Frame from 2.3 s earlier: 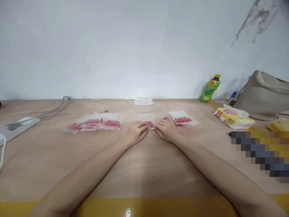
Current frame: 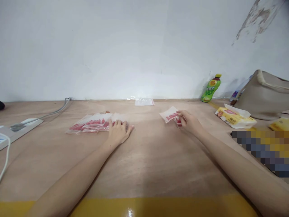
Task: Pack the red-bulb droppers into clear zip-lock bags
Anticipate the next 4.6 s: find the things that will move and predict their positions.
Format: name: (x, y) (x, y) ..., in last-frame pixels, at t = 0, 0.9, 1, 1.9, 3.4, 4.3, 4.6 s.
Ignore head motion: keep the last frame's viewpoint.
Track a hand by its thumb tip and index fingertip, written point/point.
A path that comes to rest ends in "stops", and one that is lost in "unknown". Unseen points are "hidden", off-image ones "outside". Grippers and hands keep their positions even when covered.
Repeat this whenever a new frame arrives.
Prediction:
clear zip-lock bag of red-bulb droppers: (170, 115) (179, 117) (179, 117) (179, 117) (179, 117) hidden hidden
clear zip-lock bag of red-bulb droppers: (117, 121) (144, 122) (144, 122) (144, 122) (147, 123) (180, 116) (180, 116)
clear zip-lock bag of red-bulb droppers: hidden (111, 121) (111, 121) (111, 121) (111, 121) (146, 123) (145, 122)
left hand: (133, 126)/(128, 125) (145, 133)/(142, 123) (144, 133)/(142, 123) (150, 128)/(151, 129) (134, 132)/(134, 123) (147, 132)/(150, 125) (146, 131)/(148, 122)
right hand: (180, 118)/(176, 116) (150, 133)/(149, 128) (151, 130)/(148, 127) (152, 128)/(152, 129) (158, 128)/(153, 128) (166, 126)/(166, 125) (153, 131)/(151, 129)

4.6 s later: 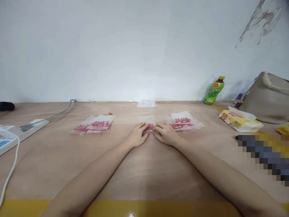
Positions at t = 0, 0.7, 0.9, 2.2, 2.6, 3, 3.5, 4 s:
clear zip-lock bag of red-bulb droppers: (147, 124) (146, 124) (146, 124) (148, 125) (161, 119) (169, 119) stops
clear zip-lock bag of red-bulb droppers: (103, 122) (103, 122) (103, 122) (103, 122) (103, 122) (104, 122) (143, 124) (146, 124)
left hand: (148, 132)/(149, 124) (151, 132)/(153, 128) (151, 131)/(154, 131) (141, 132)/(139, 133) (120, 121)/(116, 117) (115, 125)/(105, 123) (144, 134)/(141, 123) (143, 132)/(145, 126)
right hand: (155, 133)/(153, 130) (156, 129)/(156, 131) (154, 130)/(155, 131) (156, 131)/(155, 130) (171, 122)/(167, 121) (174, 129)/(176, 124) (169, 134)/(167, 131) (158, 132)/(152, 129)

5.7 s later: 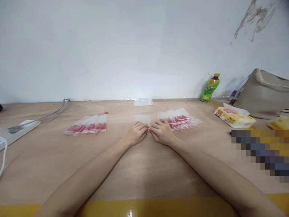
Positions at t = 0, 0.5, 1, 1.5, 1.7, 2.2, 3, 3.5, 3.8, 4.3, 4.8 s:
clear zip-lock bag of red-bulb droppers: (142, 123) (143, 123) (144, 124) (178, 115) stops
clear zip-lock bag of red-bulb droppers: (101, 123) (101, 123) (101, 123) (100, 122) (102, 122) (136, 121) (142, 123) stops
left hand: (147, 130)/(148, 131) (134, 130)/(135, 132) (135, 132)/(134, 124) (114, 126)/(102, 125) (120, 125)/(111, 126) (145, 132)/(145, 123) (144, 130)/(146, 125) (144, 128)/(145, 125) (143, 131)/(142, 124) (147, 131)/(148, 130) (147, 130)/(147, 130)
right hand: (151, 130)/(152, 131) (153, 129)/(153, 131) (154, 129)/(151, 131) (175, 122)/(176, 124) (177, 123)/(181, 125) (151, 131)/(149, 128) (151, 129)/(149, 131) (151, 130)/(150, 134) (152, 129)/(151, 131) (151, 127)/(151, 130) (150, 127)/(149, 129)

